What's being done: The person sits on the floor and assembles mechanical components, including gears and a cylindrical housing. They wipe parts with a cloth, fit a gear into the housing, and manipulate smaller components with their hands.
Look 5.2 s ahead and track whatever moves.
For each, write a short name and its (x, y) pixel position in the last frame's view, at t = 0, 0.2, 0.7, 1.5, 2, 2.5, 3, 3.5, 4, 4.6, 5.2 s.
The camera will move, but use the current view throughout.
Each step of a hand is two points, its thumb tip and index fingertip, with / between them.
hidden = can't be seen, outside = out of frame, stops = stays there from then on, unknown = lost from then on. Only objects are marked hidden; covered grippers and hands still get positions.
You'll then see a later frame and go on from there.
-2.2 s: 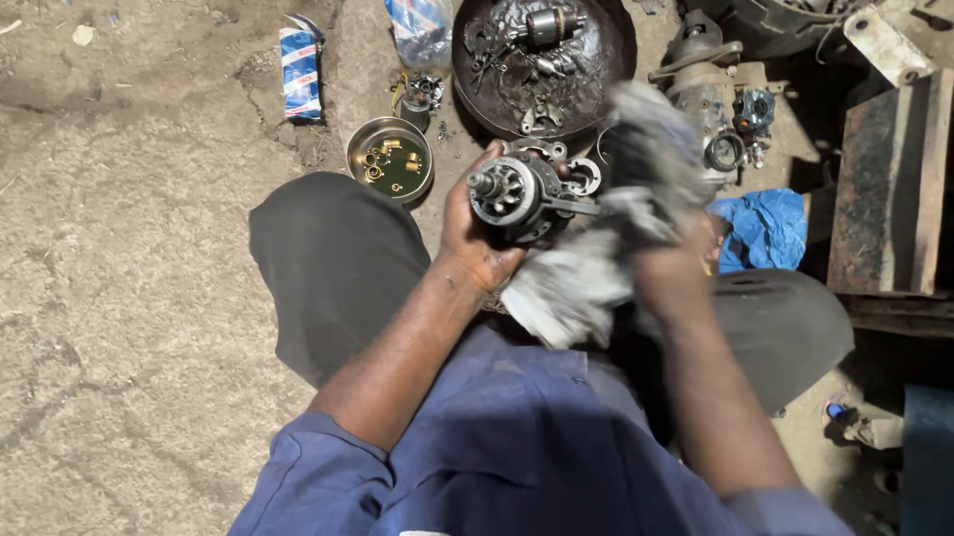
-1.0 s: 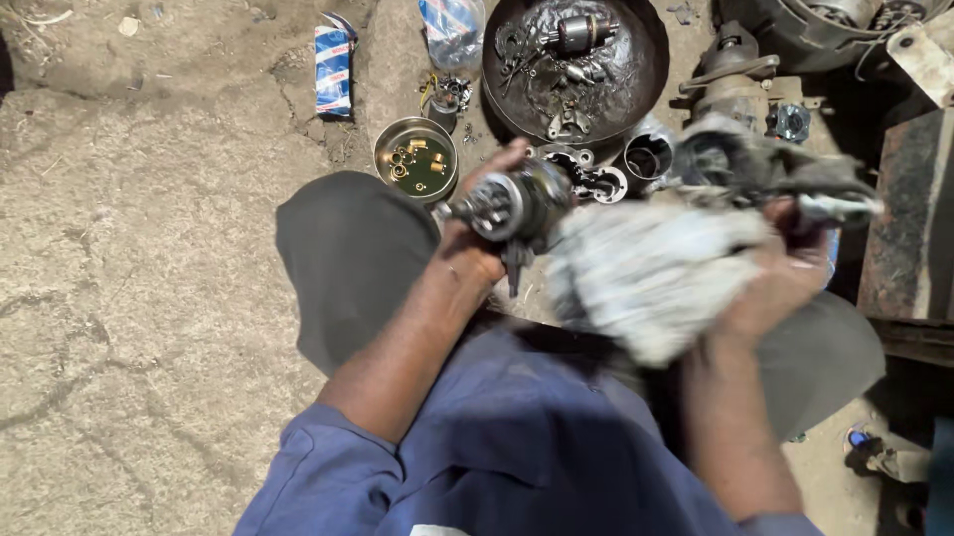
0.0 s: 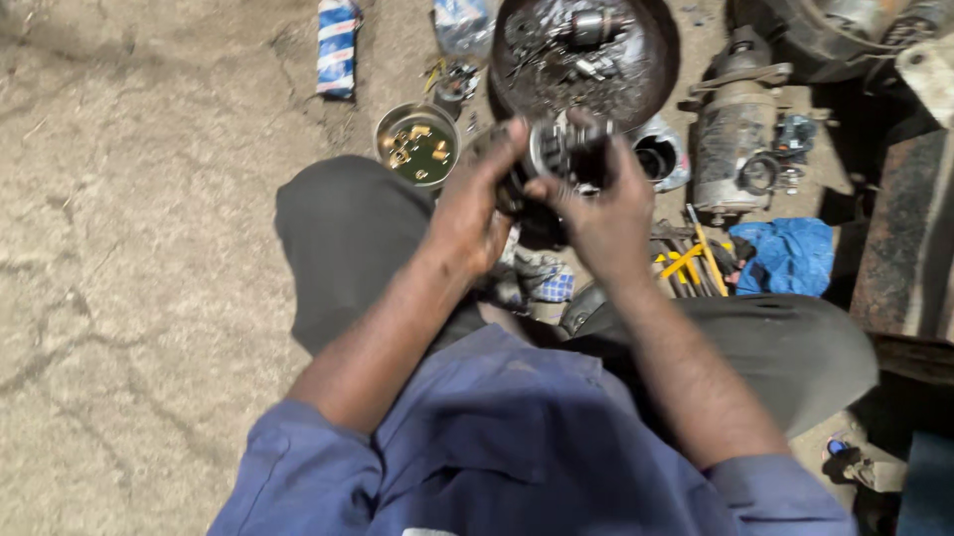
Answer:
starter drive pinion gear assembly with fork lever: (552, 155) (421, 61) (352, 38) (313, 50) (350, 62) (386, 56) (392, 53) (394, 52) (386, 47) (398, 51) (405, 44)
left hand: (508, 115)/(528, 111) (367, 26)/(418, 30) (295, 13)/(333, 10) (270, 24)/(296, 24) (306, 48)/(329, 49) (337, 35)/(367, 42) (342, 37)/(372, 39) (343, 37)/(371, 41) (337, 28)/(369, 41) (344, 27)/(371, 41) (379, 9)/(385, 22)
right hand: (531, 186)/(569, 121) (541, 79)/(538, 55) (437, 159)/(441, 158) (418, 169)/(413, 161) (441, 109)/(437, 115) outside outside outside (487, 64)/(447, 23) (460, 96)/(429, 31) (407, 61)/(426, 29)

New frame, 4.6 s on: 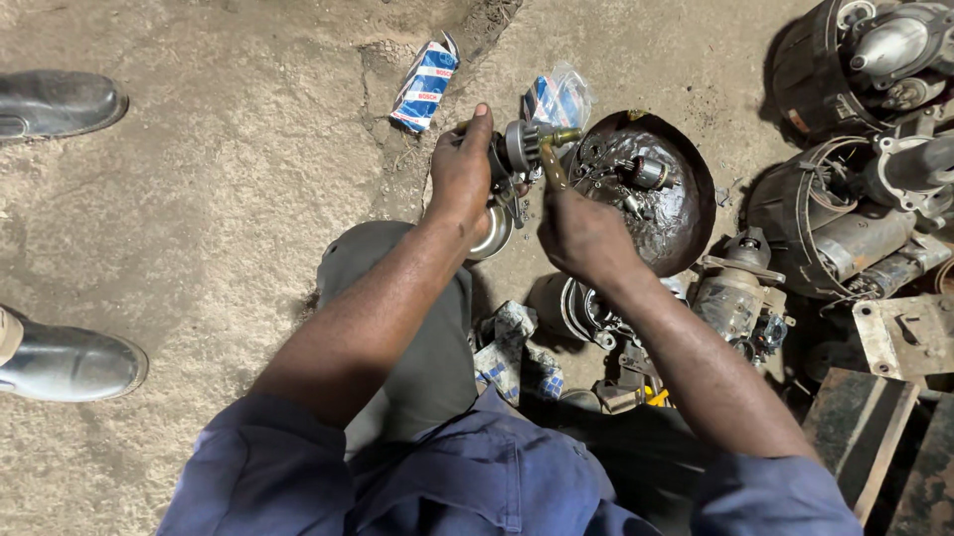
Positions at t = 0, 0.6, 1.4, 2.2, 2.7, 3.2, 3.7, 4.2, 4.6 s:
starter drive pinion gear assembly with fork lever: (517, 147) (533, 151) (494, 136) (501, 162) (520, 161) (521, 161) (528, 164) (548, 177) (550, 194)
left hand: (482, 109)/(492, 124) (531, 118)/(517, 119) (531, 144)/(482, 82) (507, 122)/(479, 102) (515, 116)/(492, 108) (520, 111)/(511, 108) (520, 112)/(508, 106) (548, 144)/(535, 111) (538, 132)/(527, 127)
right hand: (553, 209)/(553, 145) (535, 172)/(553, 143) (473, 223)/(467, 229) (585, 163)/(566, 161) (562, 151)/(528, 134) (559, 158)/(529, 134) (576, 163)/(583, 112) (540, 208)/(571, 149) (533, 224)/(580, 174)

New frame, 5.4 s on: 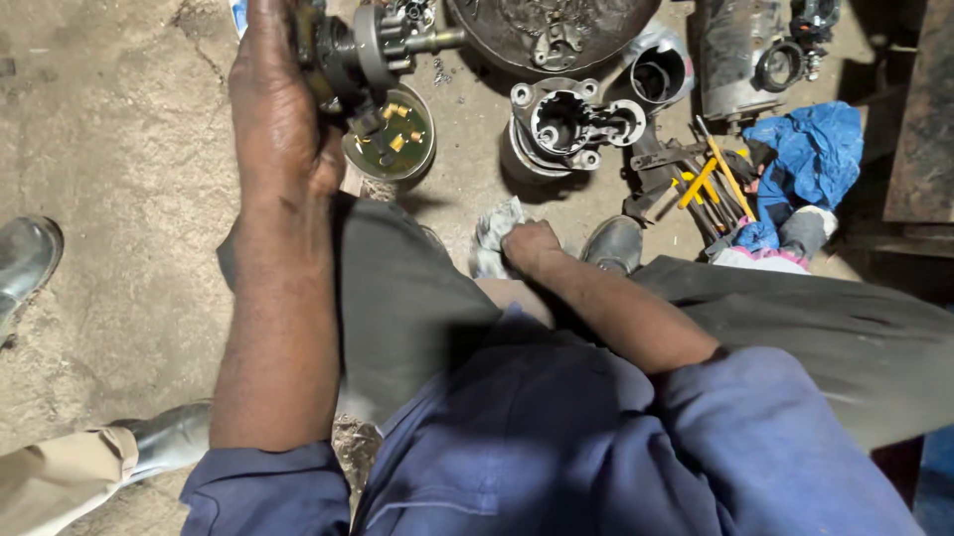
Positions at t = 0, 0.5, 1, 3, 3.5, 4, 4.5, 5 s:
starter drive pinion gear assembly with fork lever: (358, 54) (331, 54) (324, 54) (331, 57) (349, 56) (354, 70) (414, 52) (429, 42)
grey rag with blue checked patch: (498, 238) (484, 210) (495, 194) (528, 215) stops
left hand: outside/(308, 6) outside/(264, 1) (206, 3)/(274, 12) outside/(309, 14) outside (307, 11)/(337, 26) outside/(379, 11) outside/(401, 3)
right hand: (507, 254)/(513, 240) (484, 222)/(478, 205) (486, 210)/(458, 183) unknown

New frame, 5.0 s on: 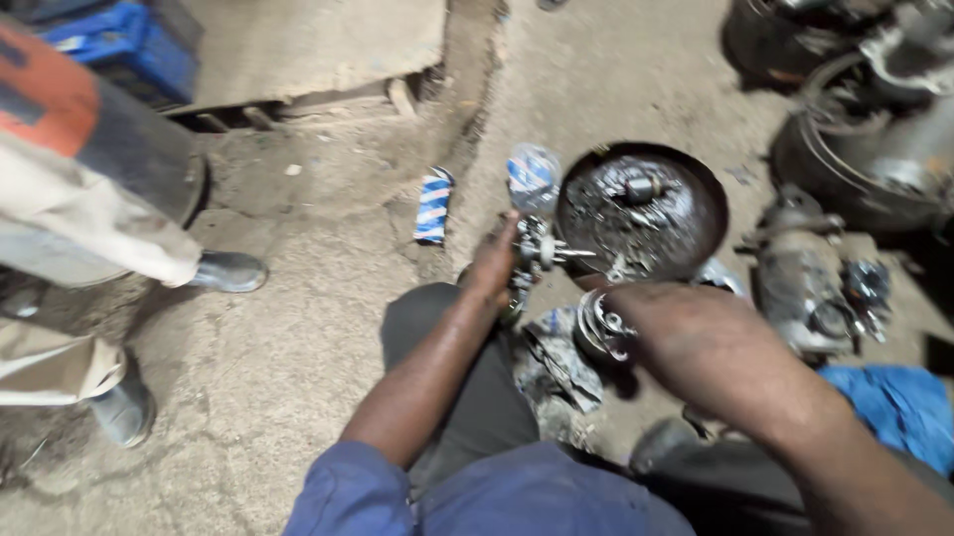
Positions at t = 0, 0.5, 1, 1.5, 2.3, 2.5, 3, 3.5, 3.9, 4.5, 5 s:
starter drive pinion gear assembly with fork lever: (537, 250) (611, 290) (610, 287) (616, 287) (622, 287) (630, 296) (644, 294) (635, 311) (632, 320) (628, 315) (630, 312)
left hand: (514, 212)/(526, 226) (589, 250)/(570, 270) (596, 253)/(595, 265) (607, 260)/(582, 270) (611, 263)/(589, 273) (620, 266)/(596, 272) (654, 314)/(651, 265) (623, 333)/(653, 296) (616, 336)/(650, 297) (612, 338)/(628, 286) (621, 336)/(618, 285)
right hand: (617, 364)/(583, 298) (598, 343)/(618, 314) (604, 331)/(624, 310) (611, 323)/(637, 303) (641, 316)/(655, 304) (645, 324)/(657, 307) (676, 305)/(669, 306) (650, 342)/(651, 339) (650, 351)/(661, 350) stops

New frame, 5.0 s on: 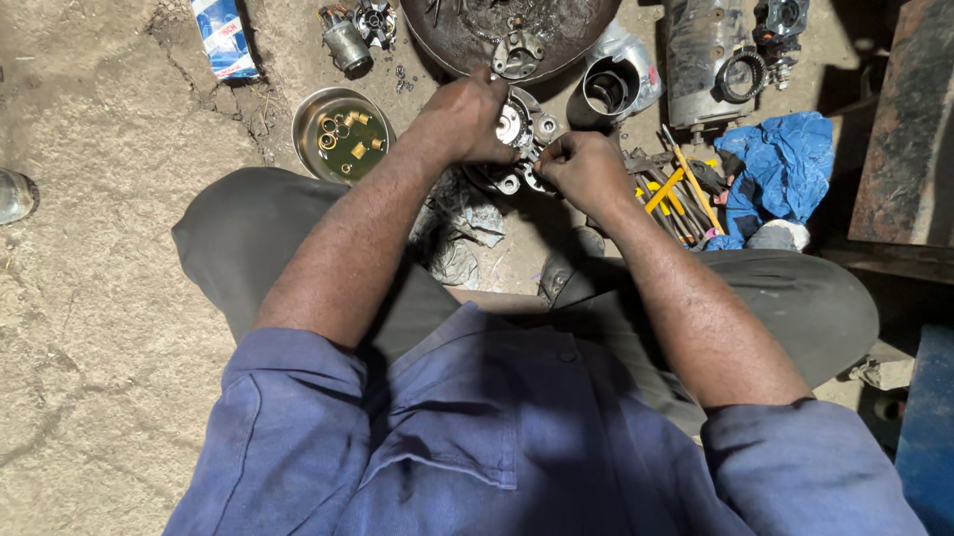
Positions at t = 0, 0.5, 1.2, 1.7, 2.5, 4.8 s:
starter drive pinion gear assembly with fork lever: (510, 125) (513, 125) (522, 126) (533, 125) (548, 125) (512, 86)
left hand: (505, 158)/(492, 90) (517, 153)/(492, 91) (500, 159)/(526, 88) (512, 162)/(535, 85) (532, 156)/(537, 82) (558, 121)/(541, 108)
right hand: (540, 167)/(549, 160) (550, 170)/(559, 161) (556, 171)/(573, 157) (566, 172)/(585, 150) (596, 145)/(603, 137) (572, 104)/(578, 112)

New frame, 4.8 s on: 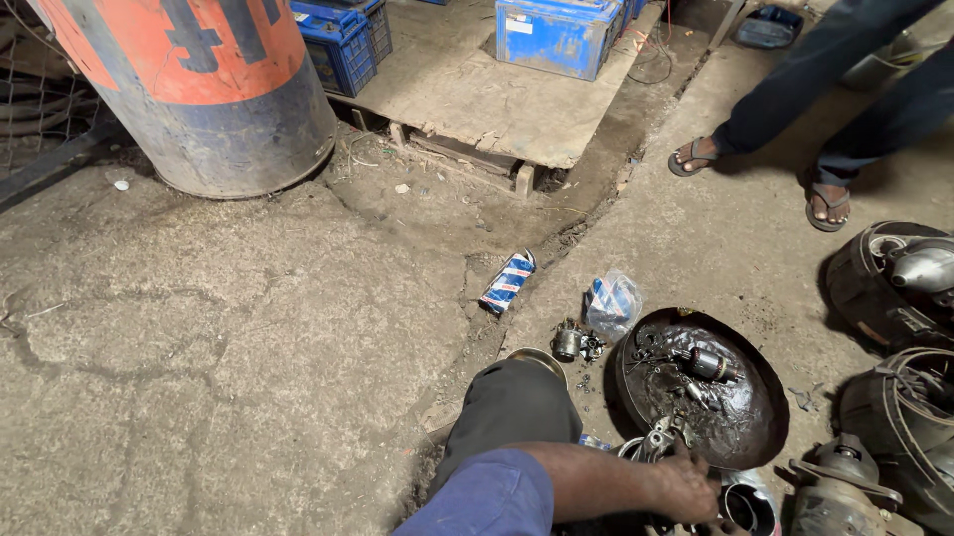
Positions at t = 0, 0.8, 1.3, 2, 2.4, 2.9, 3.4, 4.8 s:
starter drive pinion gear assembly with fork lever: (660, 454) (667, 499) (663, 489) (663, 493) (672, 491) (678, 493) (684, 501) (657, 491)
left hand: (691, 510)/(678, 488) (685, 499)/(699, 494) (627, 498)/(681, 469) (633, 503)/(677, 469) (649, 511)/(686, 457) (653, 513)/(692, 466) (654, 516)/(699, 478) (626, 501)/(673, 467)
right hand: (700, 506)/(700, 516) (693, 514)/(692, 529) (697, 527)/outside (675, 523)/(696, 517) (692, 534)/(697, 520) outside/(706, 523) outside/(706, 517) outside/(696, 512)

